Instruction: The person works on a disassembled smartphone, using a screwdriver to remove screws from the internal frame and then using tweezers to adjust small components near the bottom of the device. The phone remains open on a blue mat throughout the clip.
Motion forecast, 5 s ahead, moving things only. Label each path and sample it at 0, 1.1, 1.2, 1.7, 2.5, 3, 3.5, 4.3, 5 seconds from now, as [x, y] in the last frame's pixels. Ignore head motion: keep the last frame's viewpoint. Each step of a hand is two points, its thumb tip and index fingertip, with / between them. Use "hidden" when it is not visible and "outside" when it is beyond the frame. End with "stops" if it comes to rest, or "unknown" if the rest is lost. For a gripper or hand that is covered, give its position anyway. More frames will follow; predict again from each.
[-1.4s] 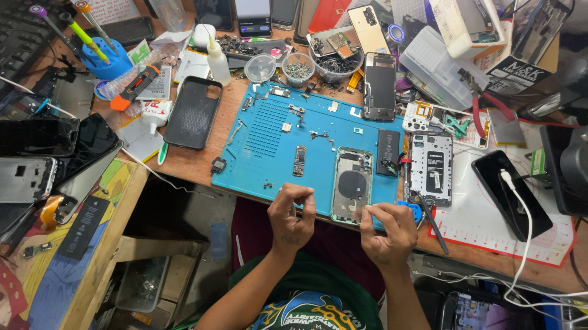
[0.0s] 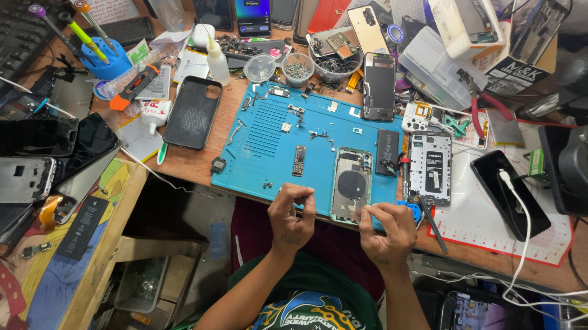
green phone back housing: [351, 186] [351, 186] [351, 186] [354, 186] [354, 190] [352, 189] [348, 185] [305, 178] [304, 189]
left hand: [310, 195]/[311, 191] [350, 196]/[334, 167] [350, 194]/[333, 166] [349, 184]/[331, 162] [347, 186]/[340, 162] [343, 186]/[340, 164] [330, 183]/[327, 160] [270, 171]/[272, 153] [267, 179]/[272, 164]
right hand: [365, 210]/[369, 207] [361, 217]/[389, 185] [361, 218]/[390, 186] [362, 217]/[385, 187] [369, 216]/[389, 187] [369, 219]/[385, 189] [381, 199]/[393, 169] [269, 34]/[283, 25] [269, 42]/[283, 37]

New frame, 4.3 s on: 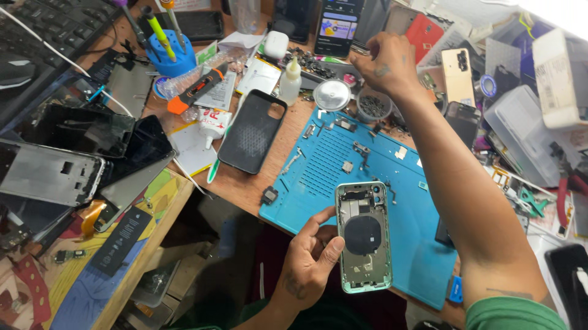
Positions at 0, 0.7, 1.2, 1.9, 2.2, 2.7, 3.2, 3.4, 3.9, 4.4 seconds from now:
green phone back housing: [364, 237] [357, 247] [352, 247] [351, 248] [358, 252] [395, 247] [414, 238] [418, 238] [427, 230] [432, 232]
small black flex cable component: [461, 245] [461, 245] [461, 245] [461, 245] [461, 245] [461, 245] [461, 245] [463, 251] [470, 253] [422, 271]
left hand: [343, 239]/[340, 208] [336, 246]/[336, 218] [328, 248]/[330, 220] [329, 249]/[330, 220] [336, 254]/[337, 223] [374, 249]/[372, 223] [393, 239]/[394, 218] [397, 237]/[400, 217] [409, 228]/[410, 211] [411, 227]/[414, 209]
right hand: [354, 56]/[371, 48] [348, 62]/[365, 60] [349, 64]/[364, 60] [345, 67]/[365, 65] [359, 59]/[377, 49] [481, 185]/[484, 176] [471, 257]/[467, 243] [469, 257]/[468, 250] [483, 258]/[480, 251] [445, 282]/[430, 268]

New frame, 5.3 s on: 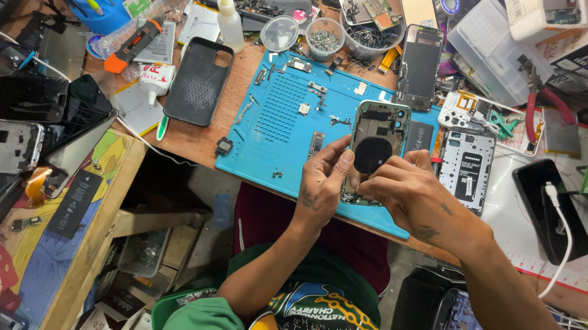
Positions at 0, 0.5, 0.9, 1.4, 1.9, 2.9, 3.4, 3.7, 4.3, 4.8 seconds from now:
right hand: [382, 201]/[359, 194] [379, 200]/[358, 193] [374, 198]/[359, 185] [360, 215]/[365, 201] [360, 212]/[364, 198] [357, 213]/[363, 203] [356, 214]/[364, 204] [358, 211]/[364, 205] [368, 219]/[390, 204] [378, 210]/[395, 182]

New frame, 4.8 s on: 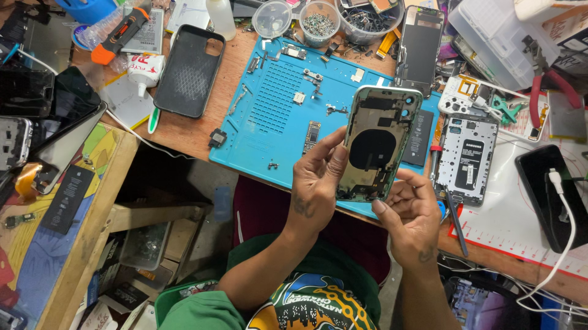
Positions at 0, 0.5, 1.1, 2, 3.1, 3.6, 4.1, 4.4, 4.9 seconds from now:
right hand: [376, 202]/[394, 172] [369, 198]/[387, 172] [348, 215]/[361, 198] [349, 210]/[356, 200] [348, 208]/[352, 201] [344, 208]/[349, 202] [347, 208]/[357, 206] [352, 212]/[366, 203] [356, 213]/[363, 205]

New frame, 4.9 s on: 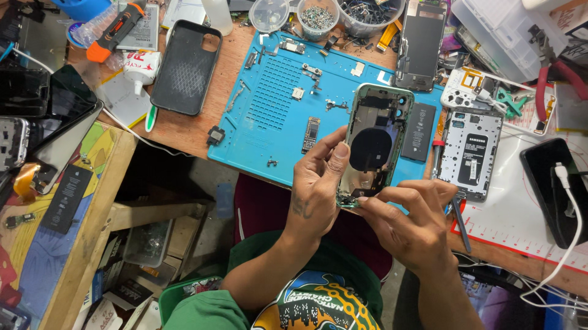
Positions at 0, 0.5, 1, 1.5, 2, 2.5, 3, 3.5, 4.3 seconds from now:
green phone back housing: [372, 147] [377, 150] [374, 149] [371, 145] [377, 147] [379, 147] [383, 155] [370, 148] [339, 142]
small black flex cable component: [348, 200] [352, 201] [350, 200] [346, 197] [351, 193] [352, 186] hidden hidden hidden
left hand: [343, 146]/[354, 128] [346, 150]/[357, 132] [344, 146]/[356, 129] [338, 144]/[349, 128] [343, 154]/[352, 132] [344, 156]/[353, 136] [343, 166]/[353, 147] [334, 162]/[339, 140] [307, 162]/[311, 141]
right hand: [357, 210]/[364, 202] [358, 217]/[366, 204] [353, 214]/[361, 202] [357, 209]/[362, 202] [347, 211]/[363, 200] [368, 208]/[387, 196] [401, 198]/[417, 195] [436, 196]/[445, 195] [478, 192]/[481, 188]

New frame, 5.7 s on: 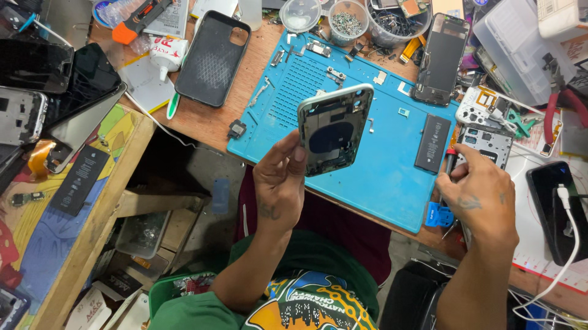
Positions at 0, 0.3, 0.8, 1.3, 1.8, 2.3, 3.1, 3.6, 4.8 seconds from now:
green phone back housing: [333, 132] [335, 143] [328, 140] [322, 142] [319, 140] [323, 139] [358, 144] [357, 142] [377, 160]
red-capped precision screwdriver: [450, 162] [452, 164] [453, 176] [413, 174] [376, 166] [387, 169] [404, 174] [406, 174] [426, 168]
left hand: [301, 154]/[301, 133] [304, 162]/[306, 142] [299, 159]/[301, 141] [294, 161]/[296, 143] [292, 160]/[294, 142] [296, 159]/[297, 140] [328, 164]/[333, 141] [326, 162]/[329, 139] [367, 181]/[369, 165]
right hand: [445, 176]/[455, 150] [448, 170]/[456, 155] [465, 169]/[482, 160] [398, 182]/[448, 156] [363, 176]/[405, 150] [376, 179]/[426, 157] [392, 181]/[455, 168] [394, 181]/[458, 169] [421, 173]/[487, 164]

